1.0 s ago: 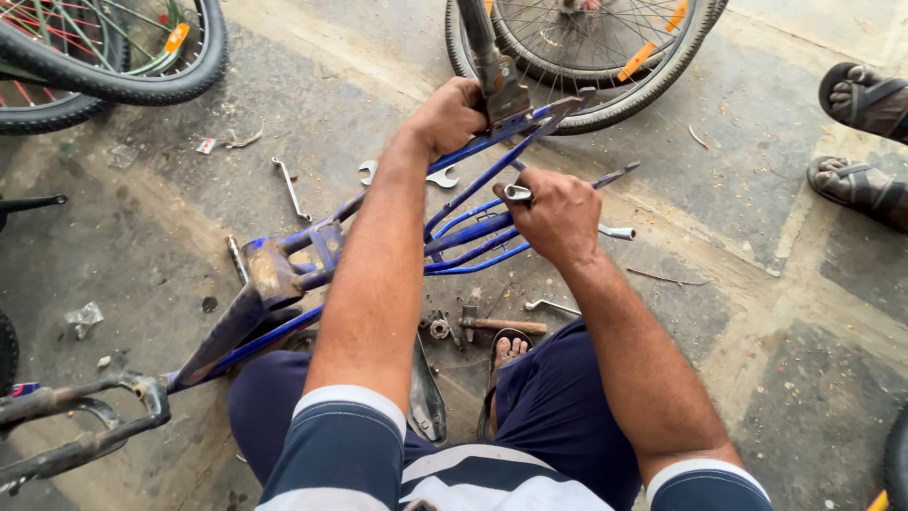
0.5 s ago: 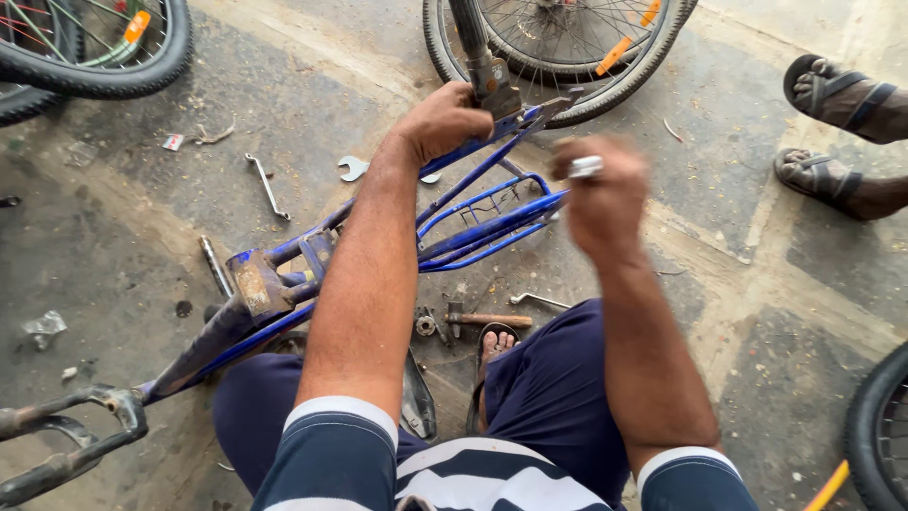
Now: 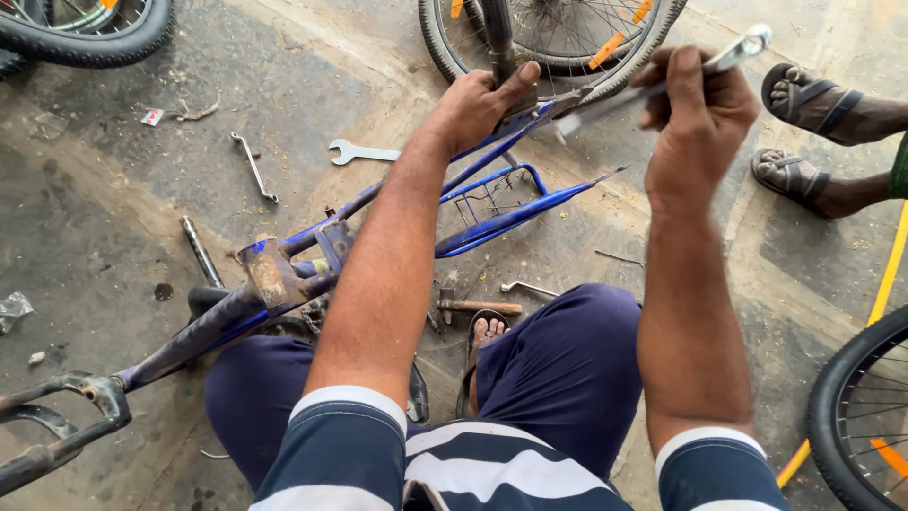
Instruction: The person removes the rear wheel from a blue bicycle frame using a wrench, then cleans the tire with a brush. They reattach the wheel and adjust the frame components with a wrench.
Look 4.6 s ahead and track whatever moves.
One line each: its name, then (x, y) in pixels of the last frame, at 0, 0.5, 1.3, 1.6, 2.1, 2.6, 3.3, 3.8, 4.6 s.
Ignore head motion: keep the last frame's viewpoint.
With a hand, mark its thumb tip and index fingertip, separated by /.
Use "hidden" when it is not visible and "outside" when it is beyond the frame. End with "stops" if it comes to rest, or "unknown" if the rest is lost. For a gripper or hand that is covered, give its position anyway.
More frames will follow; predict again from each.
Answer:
silver offset ring wrench: (660, 85) (627, 81) (501, 169) (506, 163) (512, 172) (623, 92) (522, 142) (642, 67) (570, 138)
right hand: (681, 51)/(661, 61) (667, 31)/(646, 50) (491, 170)/(501, 166) (498, 164)/(509, 163) (520, 144)/(514, 150) (627, 68)/(612, 85) (503, 150)/(500, 147) (647, 41)/(628, 66) (552, 118)/(552, 129)

